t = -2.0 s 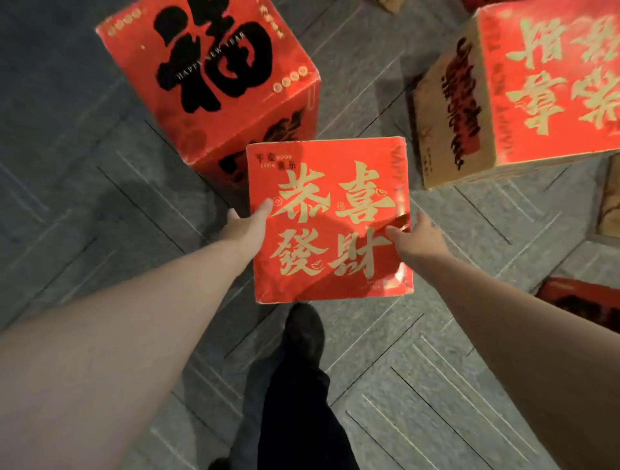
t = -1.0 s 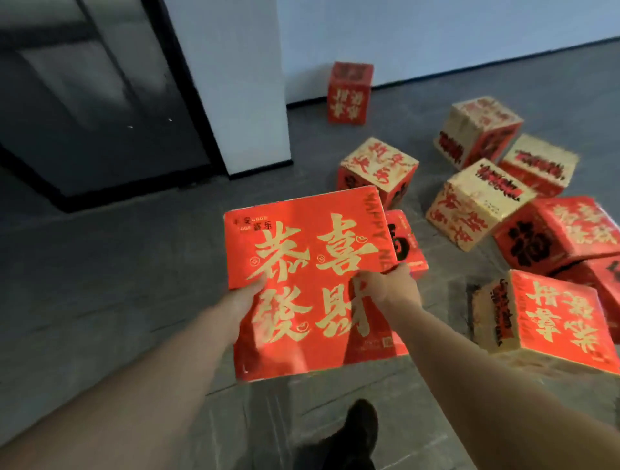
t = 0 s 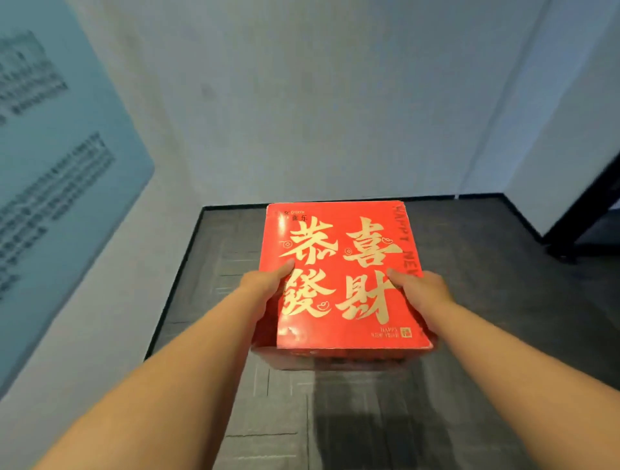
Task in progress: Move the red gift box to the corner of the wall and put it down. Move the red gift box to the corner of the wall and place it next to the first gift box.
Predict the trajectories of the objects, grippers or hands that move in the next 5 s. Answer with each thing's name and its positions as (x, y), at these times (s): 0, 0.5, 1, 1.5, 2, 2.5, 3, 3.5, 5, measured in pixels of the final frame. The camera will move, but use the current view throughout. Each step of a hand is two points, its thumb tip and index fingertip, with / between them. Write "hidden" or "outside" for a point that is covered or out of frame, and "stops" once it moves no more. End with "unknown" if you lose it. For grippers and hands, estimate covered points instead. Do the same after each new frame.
red gift box with gold characters: (341, 281) (220, 209) (216, 167) (204, 150) (211, 182) (213, 191) (209, 191) (204, 176) hidden
left hand: (300, 261)/(287, 279) (193, 214)/(188, 220) (198, 171)/(193, 175) (188, 153)/(185, 156) (198, 184)/(195, 193) (198, 192)/(195, 195) (196, 194)/(189, 193) (202, 173)/(198, 171) (311, 252)/(304, 233)
right hand: (384, 270)/(388, 280) (250, 206)/(254, 214) (240, 168)/(242, 173) (222, 152)/(227, 155) (223, 185)/(228, 187) (224, 199)/(230, 199) (220, 198)/(227, 198) (216, 175)/(227, 181) (228, 327)/(218, 361)

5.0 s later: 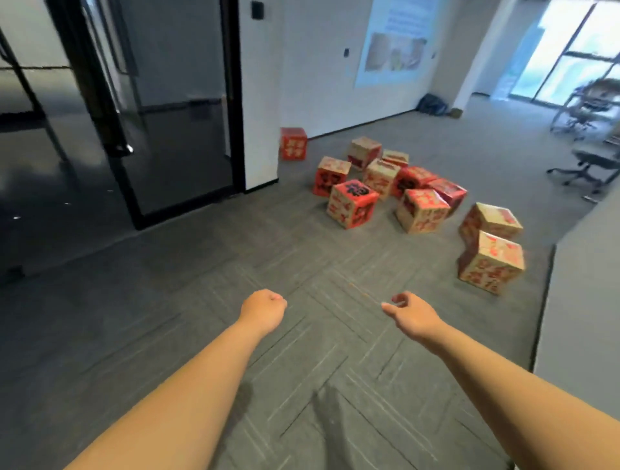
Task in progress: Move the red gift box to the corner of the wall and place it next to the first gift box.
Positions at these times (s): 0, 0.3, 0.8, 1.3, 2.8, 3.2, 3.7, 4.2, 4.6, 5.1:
red gift box with black 福 character: (353, 204) (353, 204) (353, 204) (353, 204) (352, 202) (318, 170) (249, 132) (152, 218) (80, 408) outside
left hand: (275, 306)/(271, 306) (344, 241)/(345, 239) (362, 173)/(361, 179) (364, 147)/(362, 153) (343, 193)/(342, 201) (313, 159)/(312, 171) (256, 118)/(256, 135) (176, 199)/(186, 228) (125, 392)/(162, 416) outside
right hand: (377, 302)/(388, 303) (414, 257)/(421, 264) (409, 181)/(414, 187) (397, 146)/(400, 152) (360, 188)/(362, 190) (328, 153)/(330, 157) (268, 112)/(265, 118) (168, 174)/(166, 177) (74, 322)/(71, 334) outside

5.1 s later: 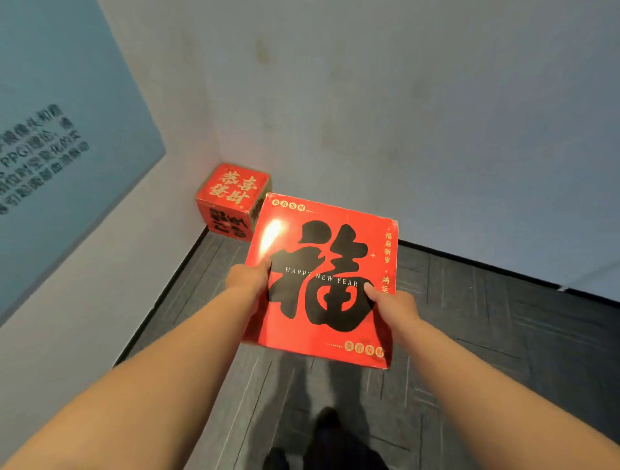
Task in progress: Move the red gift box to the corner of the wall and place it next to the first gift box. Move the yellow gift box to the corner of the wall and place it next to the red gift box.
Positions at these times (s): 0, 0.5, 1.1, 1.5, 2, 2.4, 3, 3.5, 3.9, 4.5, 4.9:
red gift box with black 福 character: (324, 279) (308, 216) (290, 223) (297, 217) (296, 217) (294, 214) (293, 214) (291, 219) (291, 219) hidden hidden
left hand: (274, 253)/(260, 275) (269, 190)/(263, 197) (265, 196)/(258, 199) (274, 200)/(262, 196) (234, 203)/(247, 216) (237, 203)/(253, 209) (239, 202)/(256, 207) (256, 155)/(258, 166) (313, 71)/(316, 83) (535, 241)/(523, 278) unknown
right hand: (358, 284)/(365, 295) (325, 213)/(330, 221) (301, 220)/(303, 223) (305, 212)/(312, 217) (300, 209)/(301, 205) (299, 209)/(303, 208) (296, 204)/(303, 206) (306, 162)/(318, 169) (322, 97)/(334, 105) (463, 362)/(472, 408) unknown

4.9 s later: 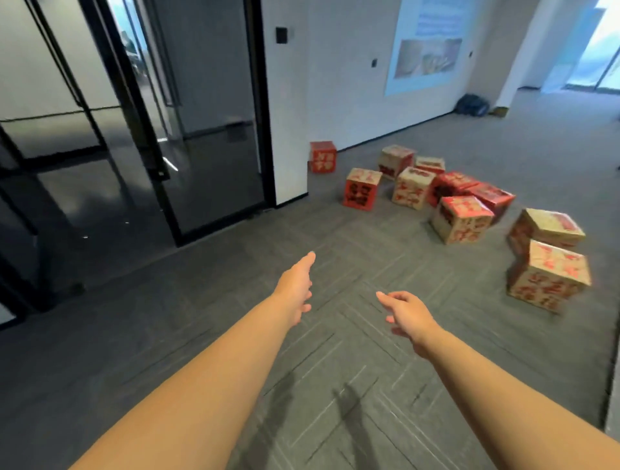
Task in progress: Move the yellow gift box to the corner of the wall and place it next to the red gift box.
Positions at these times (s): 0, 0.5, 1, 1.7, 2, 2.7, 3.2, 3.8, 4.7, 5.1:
yellow gift box with red characters: (548, 275) (548, 275) (548, 275) (548, 275) (548, 275) (551, 274) (605, 251) outside (340, 330) (220, 442)
left hand: (313, 253)/(311, 266) (431, 185)/(425, 199) (517, 173)/(509, 185) (563, 180)/(555, 189) (565, 205)/(553, 213) (556, 253)/(536, 257) (601, 226)/(593, 229) outside (389, 305)/(385, 350) (236, 468)/outside
right hand: (376, 291)/(381, 296) (472, 220)/(473, 228) (560, 212)/(558, 219) (580, 205)/(578, 207) (587, 234)/(587, 233) (584, 272)/(583, 276) outside outside (333, 278)/(333, 282) (219, 374)/(222, 376)

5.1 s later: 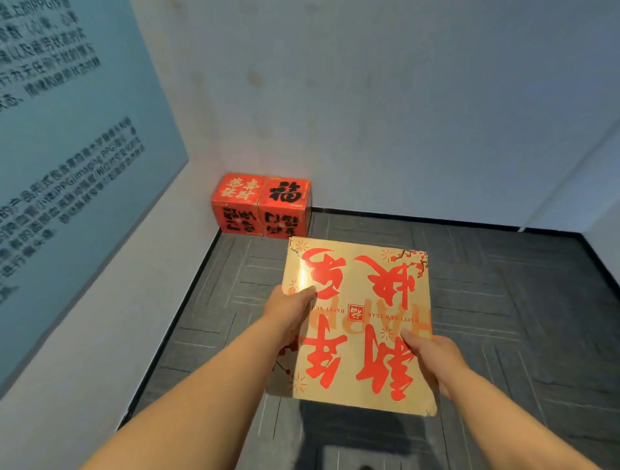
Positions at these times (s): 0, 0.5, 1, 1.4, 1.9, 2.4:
yellow gift box with red characters: (356, 320) (366, 210) (349, 173) (344, 176) (341, 199) (340, 209)
left hand: (317, 289)/(313, 290) (335, 189)/(331, 189) (323, 153)/(315, 158) (325, 163)/(314, 169) (325, 190)/(317, 194) (318, 202)/(311, 219)
right hand: (400, 333)/(399, 340) (386, 199)/(389, 209) (362, 158)/(363, 173) (354, 164)/(359, 176) (352, 192)/(354, 198) (350, 199)/(352, 205)

